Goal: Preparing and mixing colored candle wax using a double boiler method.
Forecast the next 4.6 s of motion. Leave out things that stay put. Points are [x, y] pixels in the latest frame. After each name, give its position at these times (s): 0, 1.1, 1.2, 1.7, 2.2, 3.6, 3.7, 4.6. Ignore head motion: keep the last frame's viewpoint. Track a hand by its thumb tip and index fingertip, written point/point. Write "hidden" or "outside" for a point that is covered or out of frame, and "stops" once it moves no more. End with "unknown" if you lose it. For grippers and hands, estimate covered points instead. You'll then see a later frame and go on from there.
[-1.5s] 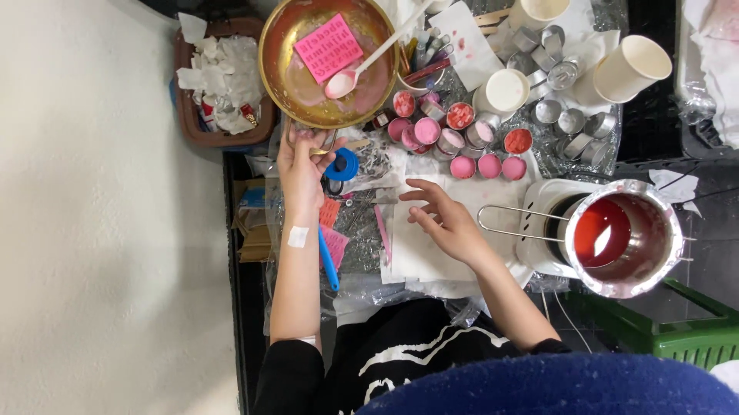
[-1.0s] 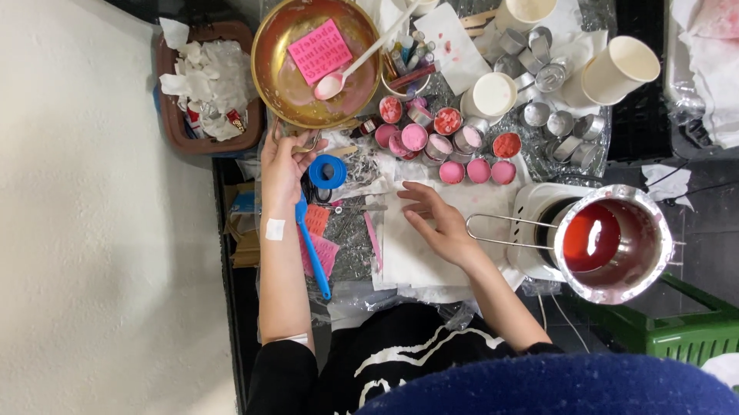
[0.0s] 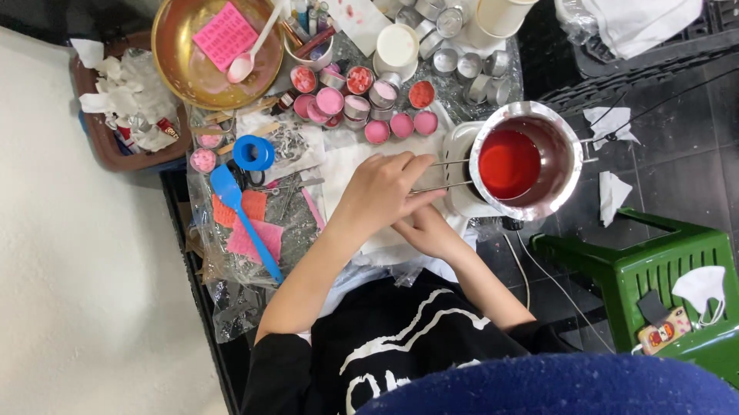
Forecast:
steel melting pot with wire handle: [525, 160] [362, 168] [360, 170] [366, 181] [371, 177] stops
blue silicone spatula: [244, 219] [244, 219] [244, 219] [244, 219] [218, 210] [426, 216] [426, 194] [413, 196]
left hand: [439, 196]/[431, 158] [319, 227]/[295, 220] [320, 230]/[296, 222] [322, 234]/[296, 208] [247, 208]/[233, 211] [355, 223]/[352, 213] [342, 219]/[326, 207] [350, 240]/[335, 215]
right hand: [390, 222]/[386, 202] [425, 237]/[421, 224] [431, 227]/[427, 217] [403, 208]/[395, 194] [405, 204]/[400, 182] [477, 225]/[487, 204] [469, 197]/[475, 183] [451, 190]/[449, 187]

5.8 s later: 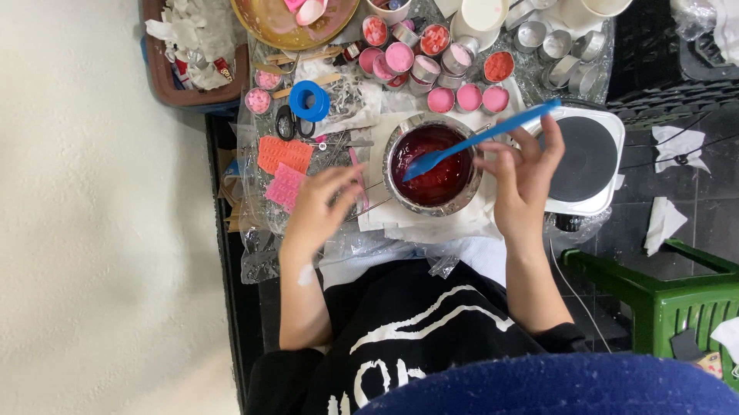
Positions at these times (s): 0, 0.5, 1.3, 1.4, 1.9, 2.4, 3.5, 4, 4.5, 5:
blue silicone spatula: [479, 138] [469, 110] stops
thin metal scraping tool: [354, 144] [362, 144] [424, 208] [436, 220] [490, 196] [475, 189] [468, 189] [480, 181] [468, 182] [469, 158]
left hand: [362, 191]/[364, 165] [358, 147]/[354, 143] [410, 206]/[411, 202] [427, 223]/[424, 217] [393, 203]/[366, 166] [384, 204]/[377, 179] [386, 199]/[377, 174] [389, 201]/[378, 178] [391, 206]/[381, 181] [392, 207]/[380, 182]
right hand: [504, 152]/[547, 117] [497, 168]/[544, 123] [422, 217]/[424, 182] [427, 224]/[422, 200] [501, 210]/[501, 198] [487, 206]/[482, 190] [478, 203]/[475, 193] [485, 194]/[489, 190] [462, 193]/[475, 187] [466, 174]/[468, 160]

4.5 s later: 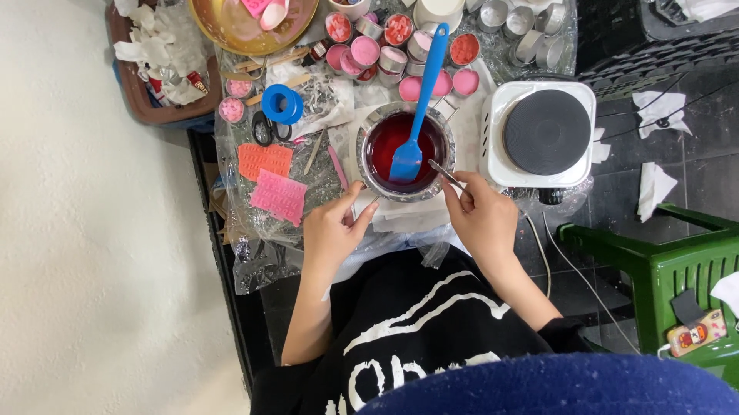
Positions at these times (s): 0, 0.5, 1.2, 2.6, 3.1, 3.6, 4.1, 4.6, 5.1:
thin metal scraping tool: [447, 175] [444, 152] [448, 158] [442, 181] [435, 165] [439, 175] [444, 186] [445, 191] [437, 152]
right hand: [444, 186]/[457, 179] [444, 167]/[445, 153] [477, 169]/[469, 163] [451, 191]/[458, 180] [445, 174]/[444, 162] [448, 180]/[448, 168] [456, 192]/[453, 183] [455, 193]/[453, 187] [438, 167]/[455, 155]

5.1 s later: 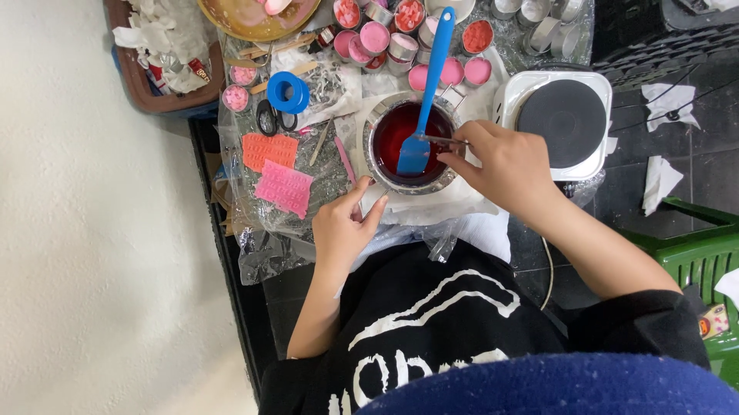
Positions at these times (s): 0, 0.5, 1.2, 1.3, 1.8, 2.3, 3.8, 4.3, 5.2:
thin metal scraping tool: [443, 141] [456, 174] [452, 170] [455, 166] [438, 184] [454, 156] [442, 176] [443, 178] [432, 168]
left hand: [386, 199]/[369, 178] [389, 198]/[372, 177] [396, 206]/[379, 185] [400, 207]/[383, 188] [405, 205]/[387, 184] [404, 217]/[374, 187] [414, 183]/[421, 171] [426, 186]/[425, 163] [412, 177]/[405, 173]
right hand: [445, 157]/[462, 144] [471, 186]/[475, 182] [468, 185]/[462, 184] [472, 179]/[466, 182] [458, 193]/[457, 197] [471, 166]/[474, 172] [460, 183]/[462, 195] [458, 186]/[458, 179] [453, 182]/[447, 163]

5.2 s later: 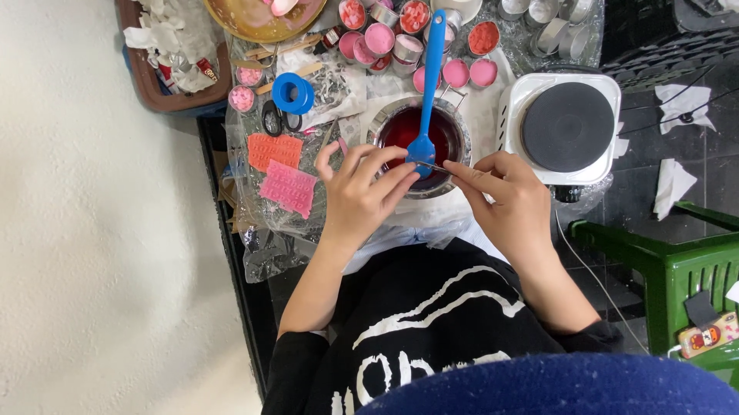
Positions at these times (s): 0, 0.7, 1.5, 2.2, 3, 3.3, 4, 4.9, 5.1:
blue silicone spatula: [430, 93] [430, 93] [430, 93] [430, 93] [430, 93] [430, 93] [430, 93] [373, 138] [378, 138]
thin metal scraping tool: [434, 166] [441, 163] [415, 139] [393, 157] [390, 143] [407, 155] [436, 158] [445, 148] [444, 148]
left hand: [414, 175]/[407, 171] [400, 166]/[406, 159] [385, 171]/[361, 141] [406, 203]/[377, 182] [411, 205]/[393, 213] [395, 201]/[374, 181] [408, 104]/[397, 67] [350, 138]/[307, 106] [364, 135]/[300, 103]
right hand: [455, 180]/[449, 162] [464, 177]/[457, 162] [432, 150]/[430, 140] [413, 166]/[407, 158] [413, 156]/[408, 149] [435, 168]/[426, 161] [455, 168]/[452, 160] [459, 163]/[461, 148] [461, 162]/[461, 148]

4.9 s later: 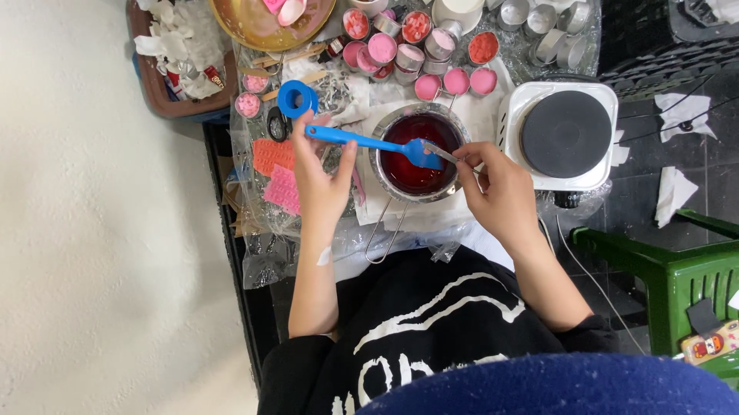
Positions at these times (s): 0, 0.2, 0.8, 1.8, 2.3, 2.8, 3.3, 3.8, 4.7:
thin metal scraping tool: [445, 153] [444, 154] [449, 151] [425, 114] [427, 131] [446, 143] [430, 112] hidden hidden
left hand: [352, 143]/[311, 113] [366, 140]/[303, 109] [405, 173]/[395, 177] [441, 207]/[380, 111] [438, 213]/[384, 114] [416, 176]/[395, 180] [433, 175]/[407, 128] [458, 205]/[400, 80] [446, 203]/[404, 80]
right hand: [459, 168]/[461, 153] [460, 167]/[461, 153] [467, 164]/[469, 150] [439, 121]/[434, 118] [443, 134]/[440, 128] [460, 145]/[460, 135] [448, 112]/[447, 103] [452, 101]/[441, 98] [459, 115]/[469, 115]

